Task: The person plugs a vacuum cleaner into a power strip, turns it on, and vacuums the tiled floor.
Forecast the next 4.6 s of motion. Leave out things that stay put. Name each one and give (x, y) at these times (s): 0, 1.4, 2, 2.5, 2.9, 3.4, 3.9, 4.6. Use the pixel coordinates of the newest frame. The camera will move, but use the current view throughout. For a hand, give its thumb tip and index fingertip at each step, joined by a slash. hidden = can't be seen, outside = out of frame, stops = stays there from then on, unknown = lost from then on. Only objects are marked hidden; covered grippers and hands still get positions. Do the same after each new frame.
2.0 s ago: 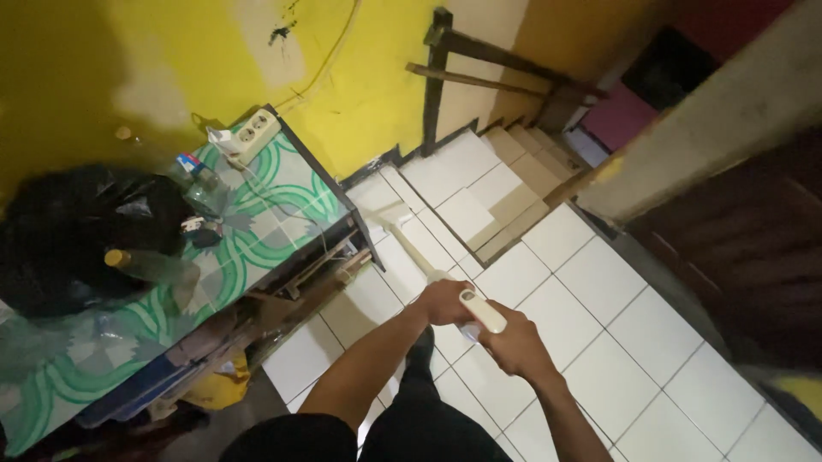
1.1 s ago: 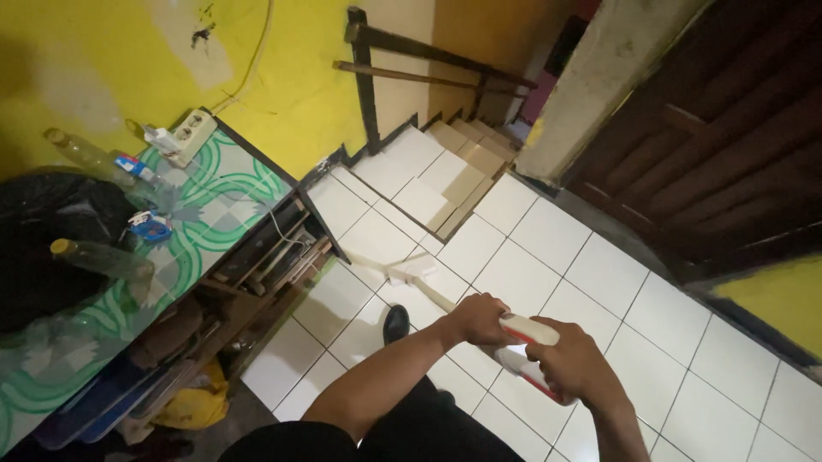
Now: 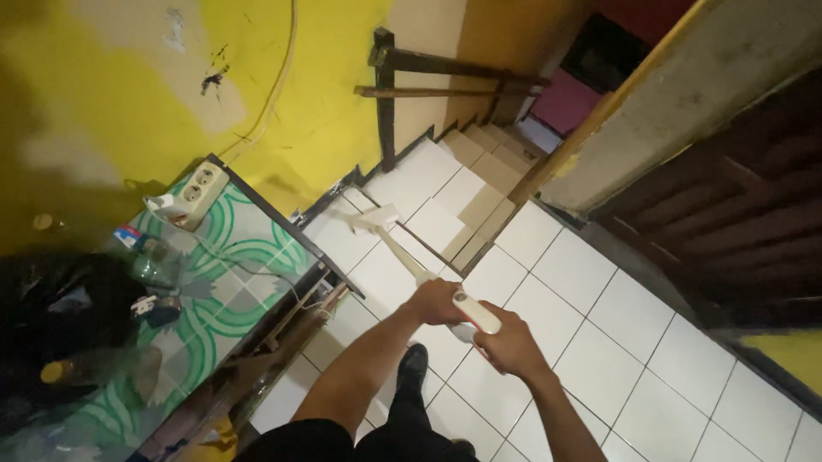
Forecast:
white stick vacuum cleaner: (423, 276) (490, 406) (486, 389) (496, 339) (517, 311) (537, 356) (507, 429) (524, 411)
left hand: (474, 322)/(456, 304) outside/(523, 434) (490, 416)/(507, 409) (478, 386)/(502, 376) (531, 329)/(525, 350) (511, 404)/(521, 383) outside outside/(532, 454)
right hand: (479, 336)/(467, 306) outside (500, 456)/(514, 425) (473, 403)/(496, 378) (505, 365)/(526, 351) (529, 425)/(535, 407) outside outside

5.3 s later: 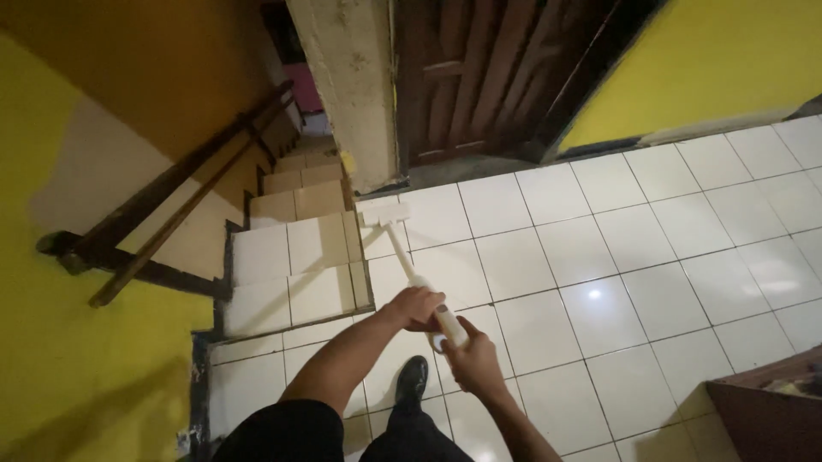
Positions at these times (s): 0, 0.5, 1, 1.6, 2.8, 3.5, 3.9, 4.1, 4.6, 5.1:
white stick vacuum cleaner: (417, 281) (409, 268) (425, 320) (444, 449) (450, 347) (441, 270) (453, 294) (460, 332) (462, 431) (473, 442)
left hand: (447, 328)/(435, 307) (434, 314)/(425, 297) (459, 368)/(447, 343) outside (486, 399)/(472, 375) (467, 317)/(461, 298) (482, 343)/(479, 319) (489, 381)/(482, 357) outside/(501, 457) outside
right hand: (446, 341)/(458, 318) (430, 324)/(443, 303) (460, 385)/(465, 358) outside (488, 426)/(496, 398) (469, 325)/(478, 303) (481, 356)/(493, 330) (489, 404)/(502, 376) outside outside

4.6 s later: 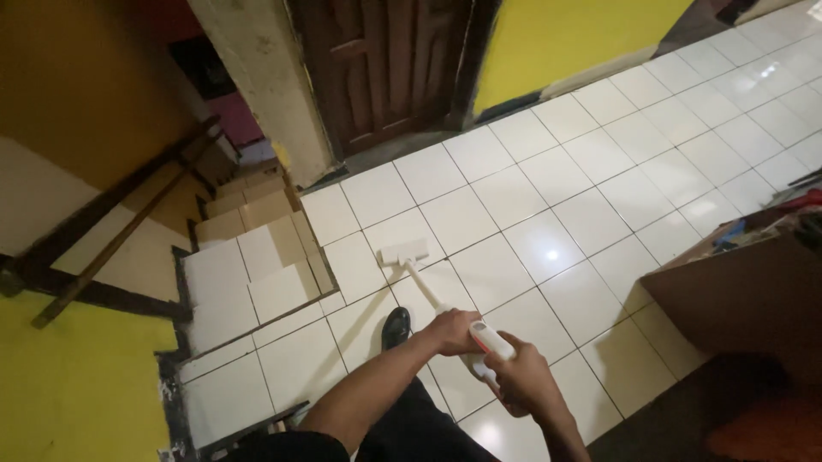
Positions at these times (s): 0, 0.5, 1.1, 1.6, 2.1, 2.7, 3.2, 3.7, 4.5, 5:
white stick vacuum cleaner: (442, 308) (452, 314) (459, 301) (453, 255) (424, 201) (422, 205) (445, 266) (468, 331) (465, 279) (473, 233)
left hand: (491, 350)/(479, 330) (505, 360)/(490, 342) (513, 349)/(499, 331) (499, 305)/(487, 290) (451, 246)/(447, 234) (441, 252)/(444, 234) (466, 316)/(465, 300) (490, 390)/(485, 368) (475, 332)/(478, 318) (482, 282)/(486, 271)
right hand: (491, 356)/(497, 333) (510, 367)/(512, 345) (516, 348)/(523, 323) (502, 297)/(511, 281) (447, 238)/(460, 227) (433, 242)/(453, 232) (464, 319)/(480, 302) (491, 403)/(511, 380) (473, 333)/(489, 321) (479, 274)/(484, 255)

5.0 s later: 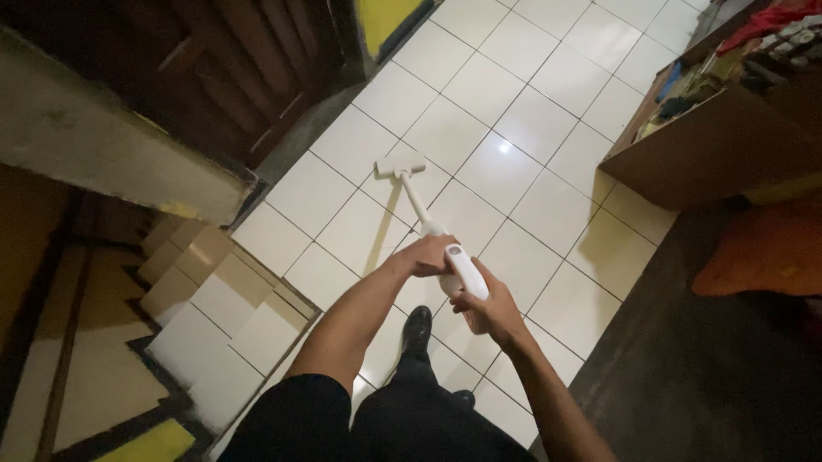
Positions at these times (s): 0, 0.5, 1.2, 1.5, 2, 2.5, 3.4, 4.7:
white stick vacuum cleaner: (430, 230) (440, 237) (477, 360) (483, 397) (488, 354) (486, 273) (483, 256) (517, 361)
left hand: (459, 271)/(459, 252) (467, 279)/(465, 257) (523, 418)/(505, 388) (531, 453)/(520, 420) (518, 404)/(504, 383) (512, 323)/(503, 303) (506, 304)/(504, 287) (529, 411)/(526, 390)
right hand: (456, 294)/(452, 261) (469, 302)/(464, 269) (528, 458)/(531, 413) outside/(542, 460) (525, 450)/(531, 408) (521, 347)/(517, 317) (511, 324)/(510, 298) (542, 447)/(551, 427)

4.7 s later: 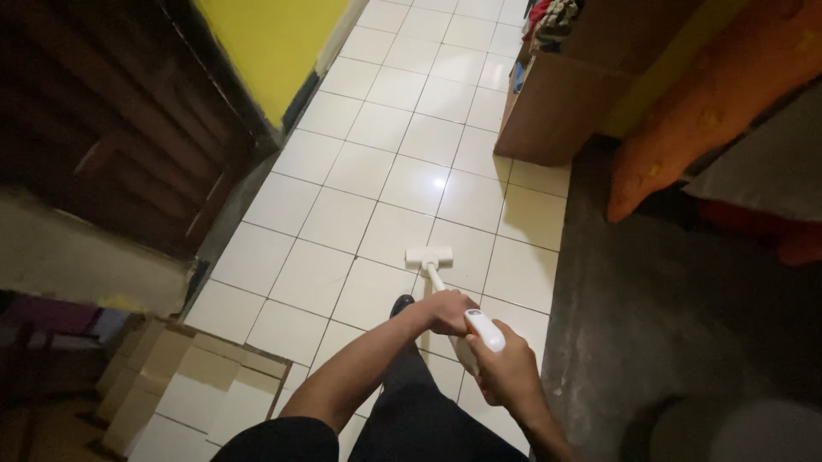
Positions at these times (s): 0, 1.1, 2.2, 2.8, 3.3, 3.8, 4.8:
white stick vacuum cleaner: (443, 291) (443, 168) (453, 254) (463, 243) (469, 196) (462, 147) (463, 165)
left hand: (473, 336)/(469, 325) (452, 218)/(453, 213) (490, 308)/(481, 294) (486, 298)/(481, 286) (495, 249)/(484, 239) (481, 196)/(472, 190) (494, 209)/(480, 202)
right hand: (471, 336)/(481, 325) (439, 184)/(443, 185) (488, 279)/(491, 290) (488, 284)/(492, 279) (495, 228)/(497, 219) (476, 168)/(479, 163) (497, 198)/(496, 188)

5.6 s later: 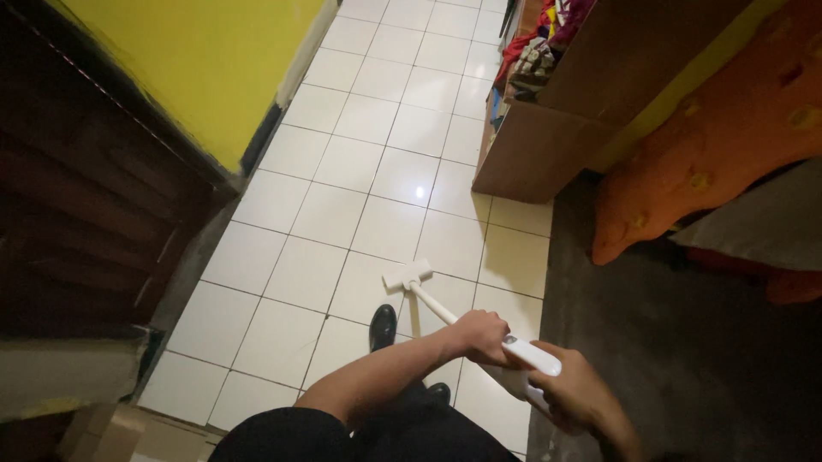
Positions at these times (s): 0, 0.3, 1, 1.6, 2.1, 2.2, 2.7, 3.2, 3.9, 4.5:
white stick vacuum cleaner: (455, 321) (440, 304) (380, 205) (367, 170) (401, 217) (406, 230) (413, 266) (424, 226) (440, 142) (438, 136)
left hand: (522, 371)/(491, 350) (500, 345)/(474, 328) (416, 240)/(409, 234) (398, 212)/(394, 194) (435, 259)/(424, 251) (439, 275)/(427, 264) (437, 322)/(437, 308) (442, 280)/(440, 266) (450, 192)/(450, 186) (445, 187)/(449, 184)
right hand: (533, 374)/(520, 357) (510, 352)/(502, 336) (411, 233)/(404, 222) (383, 192)/(384, 180) (429, 254)/(428, 239) (432, 270)/(434, 257) (431, 314)/(435, 312) (435, 271)/(437, 263) (443, 161)/(444, 155) (438, 156)/(443, 150)

